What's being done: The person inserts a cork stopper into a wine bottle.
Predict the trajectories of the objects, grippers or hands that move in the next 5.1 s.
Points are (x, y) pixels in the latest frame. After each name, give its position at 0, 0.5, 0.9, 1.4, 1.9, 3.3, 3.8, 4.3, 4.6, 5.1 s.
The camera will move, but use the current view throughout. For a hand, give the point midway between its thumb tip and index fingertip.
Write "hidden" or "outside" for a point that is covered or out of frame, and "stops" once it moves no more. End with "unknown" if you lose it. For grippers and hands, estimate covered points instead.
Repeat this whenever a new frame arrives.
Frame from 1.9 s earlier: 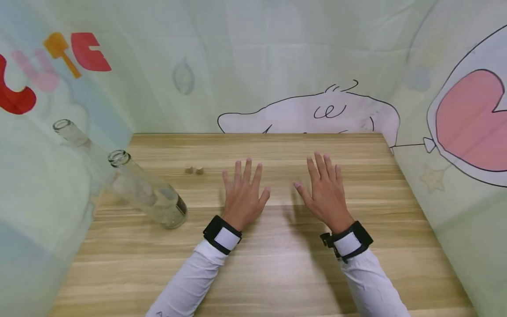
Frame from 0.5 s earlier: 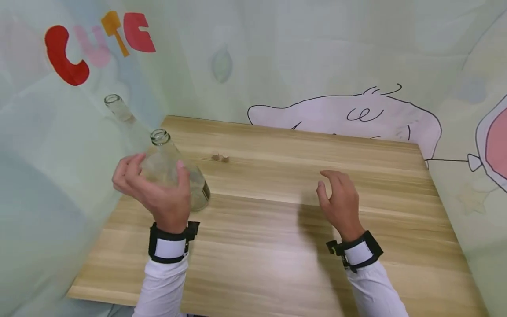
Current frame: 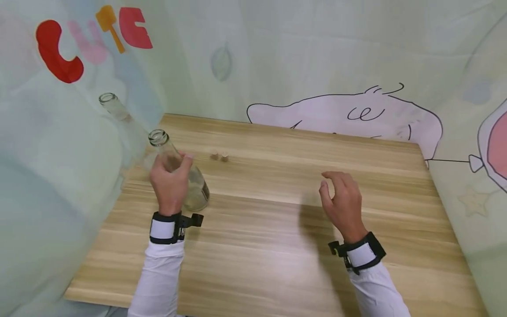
clear glass bottle with dark label: (181, 175) (246, 192) (283, 206) (284, 208) stops
small tan cork stopper: (224, 158) (224, 158) (224, 158) (224, 158) (224, 158) (228, 157) (237, 157) (283, 144) (305, 163) (304, 177)
left hand: (181, 158) (248, 176) (286, 192) (288, 193) (262, 181) (247, 189) (247, 188) (247, 177) (259, 175) (270, 180)
right hand: (312, 177) (312, 178) (307, 178) (300, 176) (259, 157) (220, 160) (230, 157) (273, 146) (296, 165) (292, 180)

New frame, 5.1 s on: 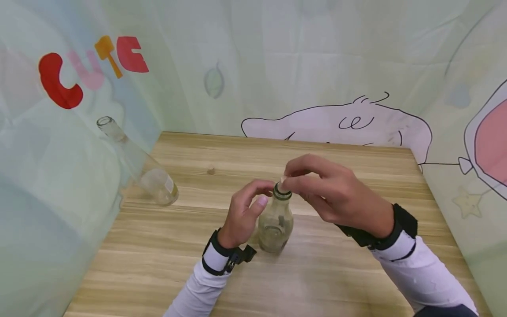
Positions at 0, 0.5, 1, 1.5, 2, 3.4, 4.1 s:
left hand: (263, 190) (282, 204) (284, 209) (283, 208) stops
right hand: (279, 189) (277, 190) (270, 174) (269, 187) (269, 190) (255, 195) unknown

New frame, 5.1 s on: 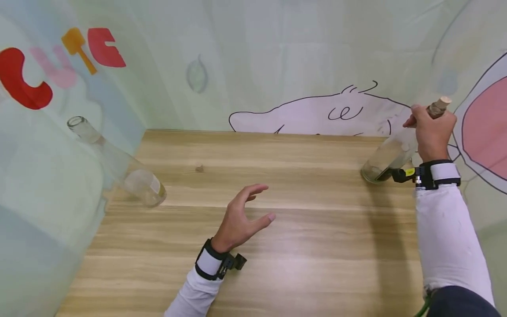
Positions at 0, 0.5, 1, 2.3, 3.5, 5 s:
clear glass bottle with white label: (123, 166) (123, 166) (123, 166) (235, 200) (278, 227) hidden
left hand: (260, 200) (201, 172) (92, 153) (239, 190) (283, 221) unknown
right hand: (402, 110) (434, 109) (374, 154) (314, 181) (272, 186) unknown

